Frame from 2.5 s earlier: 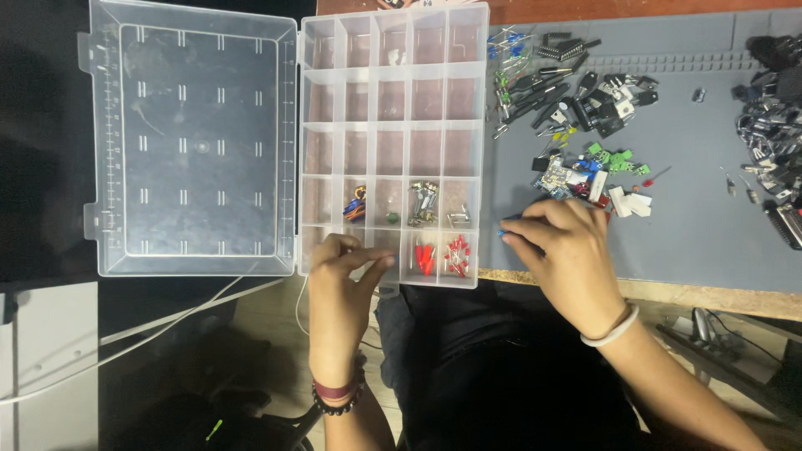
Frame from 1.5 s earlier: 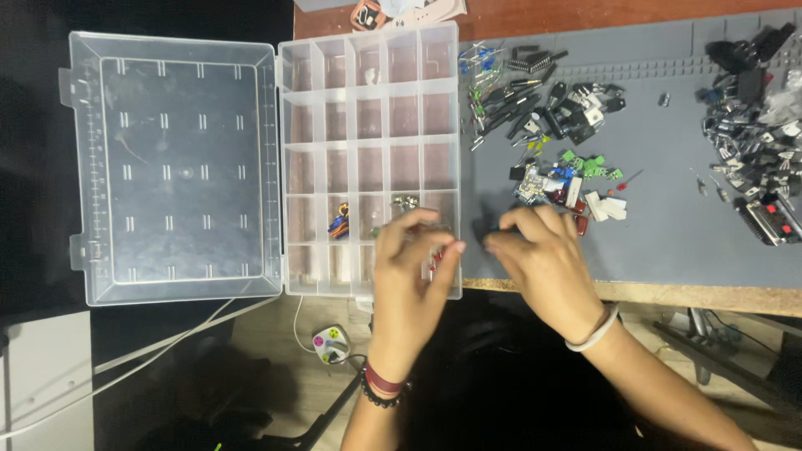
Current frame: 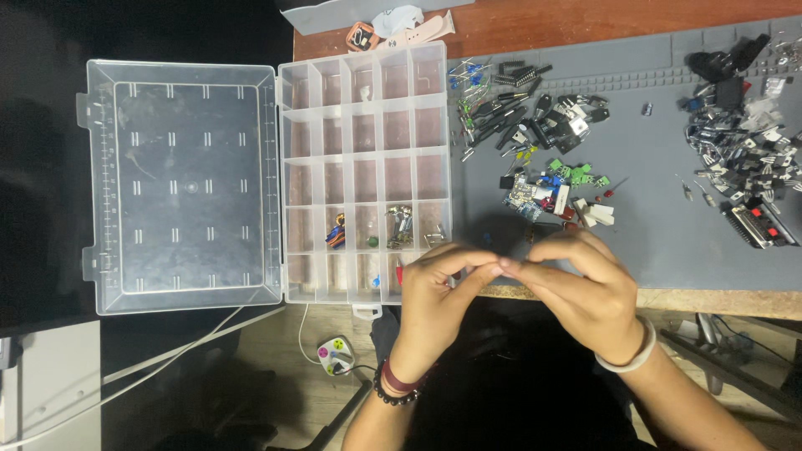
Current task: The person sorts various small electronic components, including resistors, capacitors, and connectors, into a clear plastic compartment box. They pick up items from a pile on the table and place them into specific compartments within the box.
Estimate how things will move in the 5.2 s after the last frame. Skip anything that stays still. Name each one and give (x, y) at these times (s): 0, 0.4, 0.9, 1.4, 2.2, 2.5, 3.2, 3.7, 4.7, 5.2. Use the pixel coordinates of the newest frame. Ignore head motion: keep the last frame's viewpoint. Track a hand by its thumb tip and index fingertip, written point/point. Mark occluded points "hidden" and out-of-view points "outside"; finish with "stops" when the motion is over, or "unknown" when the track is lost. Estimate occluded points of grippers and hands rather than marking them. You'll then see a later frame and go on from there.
small blue LED: (500, 262) (500, 262) (505, 252) (498, 253) (504, 258) (510, 265) (518, 260) (510, 253) (511, 271) (509, 263)
left hand: (504, 264)/(502, 262) (505, 270)/(499, 261) (495, 262)/(506, 254) (492, 253)/(496, 254) (500, 256)/(506, 260) (506, 264)/(511, 266) (515, 263)/(520, 256) (507, 253)/(509, 249) (515, 276)/(508, 266) (512, 264)/(507, 259)
right hand: (515, 267)/(508, 267) (509, 266)/(504, 260) (511, 256)/(502, 257) (510, 257)/(504, 247) (509, 260)/(508, 256) (516, 267)/(516, 263) (526, 250)/(512, 260) (518, 253)/(515, 239) (517, 269)/(514, 272) (521, 260)/(513, 259)

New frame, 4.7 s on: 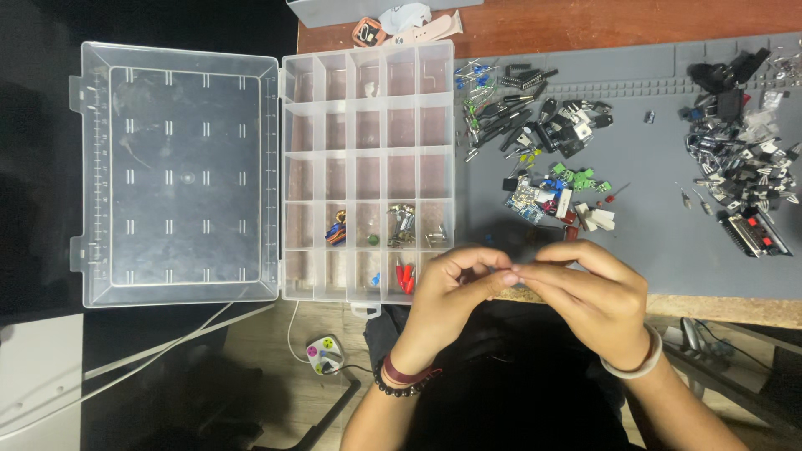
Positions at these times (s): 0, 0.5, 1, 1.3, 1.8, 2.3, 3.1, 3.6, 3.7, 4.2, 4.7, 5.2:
small blue LED: (516, 272) (515, 263) (514, 261) (515, 261) (523, 259) (513, 261) (521, 250) stops
left hand: (520, 276)/(513, 266) (518, 265)/(513, 260) (512, 266)/(514, 258) (509, 262)/(514, 263) (518, 262)/(523, 264) (509, 256)/(514, 267) (512, 258)/(514, 250) (508, 263)/(514, 256) (506, 261)/(514, 258) (515, 263)/(518, 263) (513, 259)/(517, 263) (509, 258)/(515, 254)
right hand: (523, 270)/(520, 272) (528, 260)/(520, 259) (529, 264)/(520, 258) (527, 266)/(527, 258) (531, 262)/(532, 257) (516, 273)/(519, 257) (530, 255)/(528, 259) (526, 262)/(527, 271) (523, 264)/(530, 251) (532, 263)/(528, 254) (529, 264)/(528, 251) (530, 253)/(528, 255)

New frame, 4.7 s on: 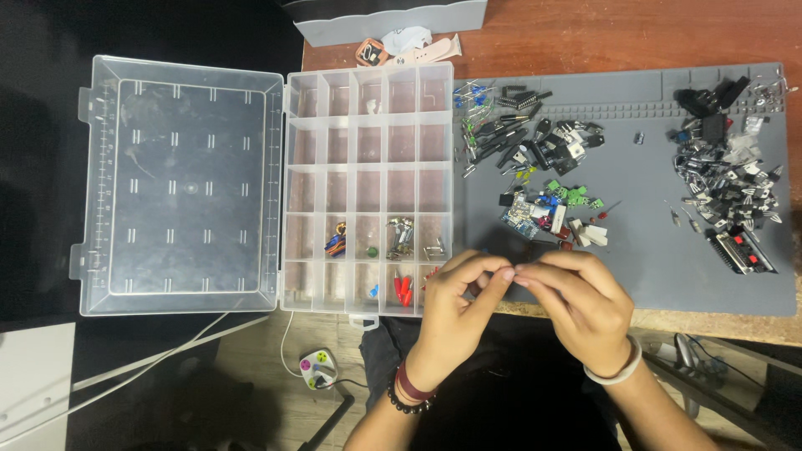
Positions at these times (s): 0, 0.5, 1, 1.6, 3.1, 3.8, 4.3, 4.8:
small blue LED: hidden hidden hidden hidden hidden (496, 246) (506, 259) (499, 261)
left hand: (509, 273)/(513, 277) (505, 272)/(511, 268) (510, 275)/(520, 268) (481, 265)/(485, 259) (367, 273)/(364, 276) (461, 269)/(466, 259) (501, 268)/(512, 258) (493, 263)/(498, 256)
right hand: (525, 278)/(523, 265) (525, 268)/(523, 269) (522, 264)/(513, 277) (494, 268)/(495, 247) (491, 252)/(492, 249) (503, 247)/(501, 245) (510, 261)/(501, 262) (505, 263)/(505, 254)

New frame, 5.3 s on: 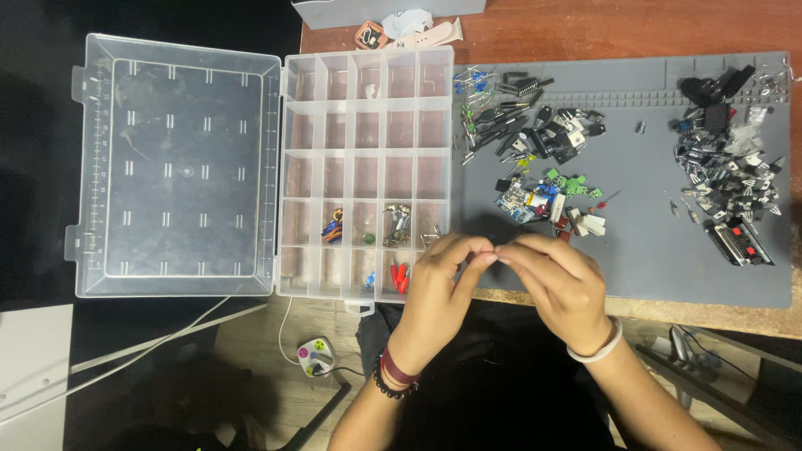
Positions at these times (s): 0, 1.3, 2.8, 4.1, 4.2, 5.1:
small blue LED: (495, 252) (497, 261) (499, 260) (500, 257) (496, 258) (511, 253)
left hand: (495, 254)/(494, 252) (490, 261)/(488, 265) (492, 260)/(489, 266) (497, 259)/(500, 257) (495, 259)/(500, 258) (504, 263)/(513, 256)
right hand: (510, 254)/(502, 250) (501, 263)/(498, 257) (509, 256)/(501, 255) (503, 262)/(500, 254) (498, 266)/(495, 257) (512, 256)/(509, 259)

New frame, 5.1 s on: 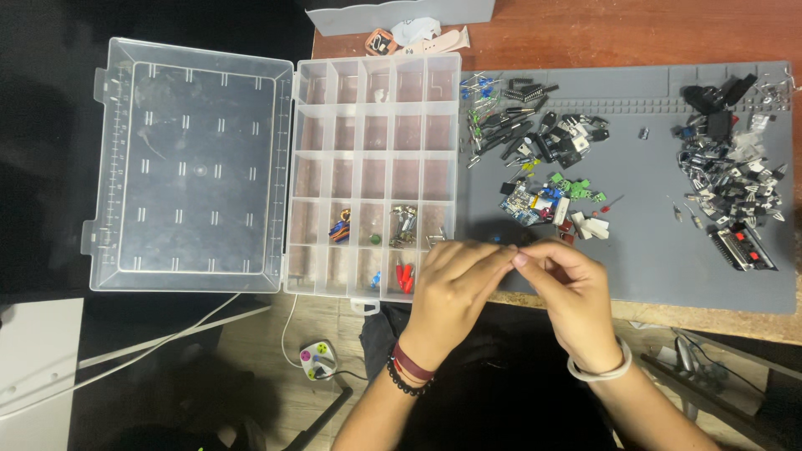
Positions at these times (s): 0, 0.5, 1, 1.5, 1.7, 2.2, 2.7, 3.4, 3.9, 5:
small blue LED: (516, 252) (513, 261) (511, 271) (510, 272) (512, 269) (510, 263) (515, 263) (518, 261) (517, 257) (518, 281)
left hand: (509, 261)/(518, 254) (504, 258)/(515, 257) (512, 272)/(511, 266) (513, 270)/(516, 261) (511, 269)/(509, 260) (510, 267)/(513, 257) (513, 266)/(511, 258) (516, 264)/(514, 257) (506, 263)/(516, 258) (520, 277)/(524, 279)
right hand: (517, 256)/(514, 259) (515, 259)/(517, 257) (519, 268)/(517, 266) (514, 267)/(514, 266) (516, 264)/(516, 264) (512, 261)/(513, 257) (519, 259)/(519, 259) (525, 255)/(524, 259) (520, 261)/(515, 266) (521, 279)/(520, 277)

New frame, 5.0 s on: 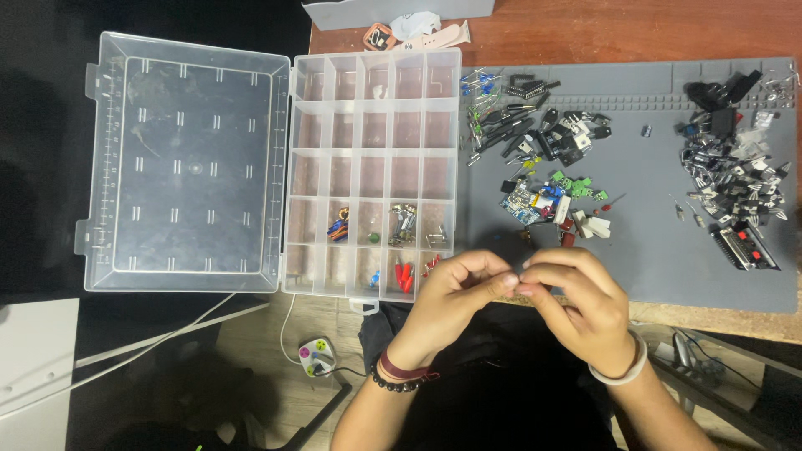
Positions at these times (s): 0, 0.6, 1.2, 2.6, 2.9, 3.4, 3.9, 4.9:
left hand: (521, 277)/(525, 279) (518, 270)/(525, 267) (518, 275)/(521, 270) (518, 276)/(514, 275) (514, 278)/(515, 277) (509, 279)/(516, 271) (502, 279)/(505, 273) (358, 266)/(360, 263)
right hand: (521, 278)/(520, 276) (526, 262)/(528, 267) (522, 268)/(524, 270) (523, 278)/(531, 273) (521, 281)/(526, 273) (525, 278)/(522, 282) (517, 275)/(520, 289) unknown

